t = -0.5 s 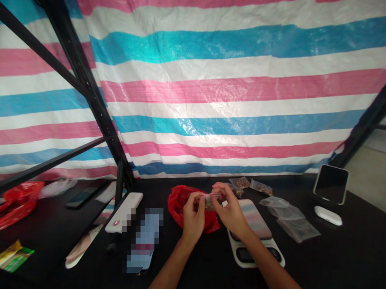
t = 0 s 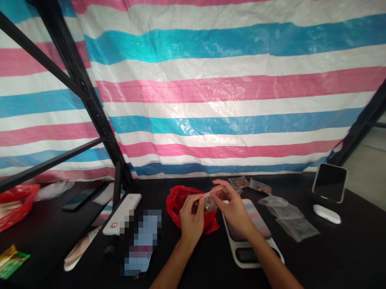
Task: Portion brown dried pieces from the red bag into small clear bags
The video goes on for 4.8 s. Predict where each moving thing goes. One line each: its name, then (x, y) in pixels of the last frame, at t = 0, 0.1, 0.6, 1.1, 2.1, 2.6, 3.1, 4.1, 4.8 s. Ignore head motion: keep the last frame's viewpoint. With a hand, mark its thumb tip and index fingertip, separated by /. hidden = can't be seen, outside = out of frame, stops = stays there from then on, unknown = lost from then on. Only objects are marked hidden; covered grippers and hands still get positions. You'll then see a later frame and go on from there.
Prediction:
small clear zip bag of brown pieces: (209, 202) (211, 196) (248, 185) (245, 189) stops
small clear zip bag: (274, 201) (274, 201) (274, 201) (266, 196) (175, 200) (167, 196) (170, 207) (177, 232) (176, 225)
small clear plastic scoop: hidden hidden hidden hidden hidden (195, 200) (196, 211) (195, 214) (188, 213)
left hand: (202, 198)/(205, 197) (199, 198)/(201, 190) (196, 198)/(201, 193) (200, 202)/(207, 202) (189, 193)/(187, 193) (172, 198)/(171, 198) unknown
right hand: (211, 194)/(212, 184) (217, 188)/(219, 181) (248, 186)/(246, 176) (269, 194)/(263, 185) (206, 194)/(196, 187) (206, 205)/(191, 200) (207, 212)/(190, 205) (199, 214)/(188, 209) (189, 221)/(181, 213)

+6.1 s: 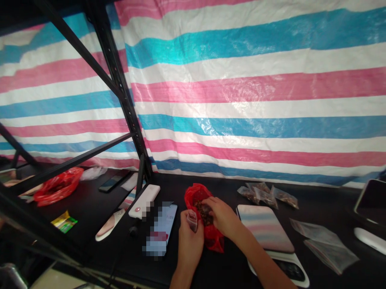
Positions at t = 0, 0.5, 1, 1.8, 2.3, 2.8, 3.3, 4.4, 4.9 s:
small clear zip bag: (192, 220) (191, 219) (196, 220) (189, 221) (192, 223) (199, 222) (184, 252) (199, 224) (196, 228)
small clear plastic scoop: (206, 210) (207, 205) (209, 206) (213, 209) (209, 216) (215, 211) (214, 211) (214, 209) (212, 215)
left hand: (199, 218)/(196, 215) (197, 215)/(195, 213) (198, 218)/(196, 212) (194, 213)/(191, 215) (195, 218)/(193, 217) (202, 215)/(203, 208) (179, 254)/(182, 243) (196, 230)/(200, 223) (205, 223)/(198, 226)
right hand: (214, 215)/(201, 206) (210, 210)/(199, 200) (208, 216)/(191, 214) (224, 215)/(209, 211) (217, 220)/(204, 215) (222, 217)/(210, 212) (219, 216)/(209, 211) (221, 214)/(209, 209) (220, 219)/(207, 215)

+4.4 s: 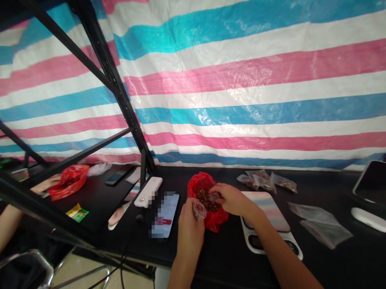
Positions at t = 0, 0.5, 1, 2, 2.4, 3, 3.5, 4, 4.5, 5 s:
small clear zip bag: (199, 210) (197, 214) (198, 206) (200, 189) (208, 189) (206, 189) (205, 190) (198, 186) (189, 188) (188, 189)
small clear plastic scoop: (214, 197) (212, 202) (213, 196) (218, 187) (215, 180) (210, 181) (209, 185) (211, 181) (212, 194) (205, 200)
left hand: (196, 216)/(200, 209) (205, 210)/(199, 212) unknown
right hand: (220, 201)/(209, 197) (219, 205)/(207, 203) (217, 200)/(209, 198) (222, 190)/(213, 184) (222, 182)/(209, 174) (217, 185)/(203, 179) (214, 187)/(203, 179) (215, 185)/(208, 177) (218, 197)/(209, 191) (208, 203)/(200, 198)

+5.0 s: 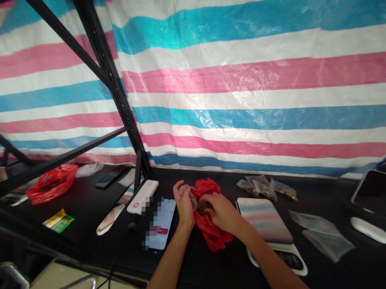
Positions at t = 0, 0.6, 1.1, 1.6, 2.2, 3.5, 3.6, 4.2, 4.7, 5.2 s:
small clear zip bag: (188, 194) (203, 192) (202, 194) (189, 192) (201, 191) (206, 191) (201, 191) (199, 195) stops
small clear plastic scoop: (204, 206) (211, 187) (211, 186) (211, 201) (211, 194) (218, 193) (213, 196) (217, 199) (215, 201) (220, 190)
left hand: (190, 187)/(183, 182) (206, 193)/(201, 180) (207, 194)/(202, 180) (196, 186)/(190, 180) (207, 195)/(198, 178) (212, 198)/(209, 188) (205, 194)/(204, 187) (200, 201)/(198, 199) (205, 194)/(201, 195) (203, 192)/(202, 192)
right hand: (208, 209)/(200, 204) (215, 189)/(208, 181) (216, 189)/(208, 181) (220, 205)/(210, 200) (207, 197)/(207, 196) (208, 191)/(206, 190) (206, 196)/(201, 194) (220, 203)/(212, 198) (215, 200)/(208, 194) (220, 191)/(213, 182)

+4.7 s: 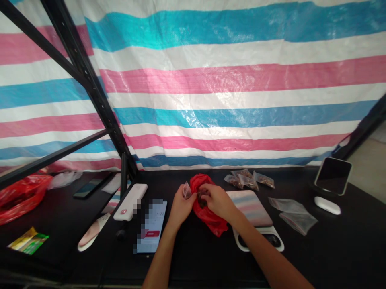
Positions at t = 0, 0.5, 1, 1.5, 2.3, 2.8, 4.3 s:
small clear zip bag: (187, 191) (189, 192) (193, 194) (193, 194) (192, 193) (185, 192) (250, 207)
small clear plastic scoop: (204, 197) (209, 186) (199, 189) (199, 188) (202, 182) (202, 194) (205, 195)
left hand: (194, 192)/(191, 193) (192, 190)/(191, 190) (194, 192)/(194, 192) (195, 192)/(194, 192) (195, 190)/(193, 189) (188, 188)/(183, 183) (195, 193)/(202, 196)
right hand: (204, 197)/(197, 192) (208, 187)/(201, 180) (202, 192)/(189, 187) (202, 190)/(192, 185) (205, 185)/(197, 180) (196, 197)/(191, 190) (260, 175)/(255, 174)

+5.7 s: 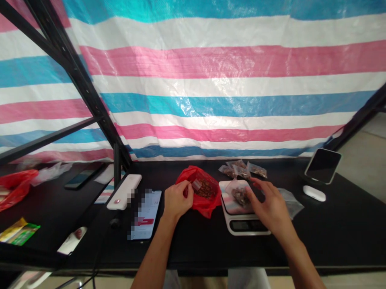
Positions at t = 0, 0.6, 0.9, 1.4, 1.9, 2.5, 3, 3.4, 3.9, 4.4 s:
small clear zip bag: (240, 195) (227, 178) (191, 181) (195, 185) (195, 185) (196, 187) (192, 186) (195, 188) (199, 188) (193, 196)
left hand: (189, 186)/(191, 191) (192, 185)/(195, 189) (187, 177)/(190, 176) (190, 178)/(194, 180) (190, 178)/(194, 180) (191, 179)/(195, 181) (191, 179)/(193, 182) (191, 180)/(193, 182) (192, 181)/(194, 180) (188, 188)/(190, 187)
right hand: (248, 190)/(250, 180) (222, 181)/(222, 179) (192, 181)/(191, 178) (200, 176)/(199, 176) (202, 176)/(200, 179) (201, 177)/(201, 182) (197, 180)/(197, 184) (198, 183)/(198, 188) (200, 177)/(197, 179) (197, 187)/(196, 189)

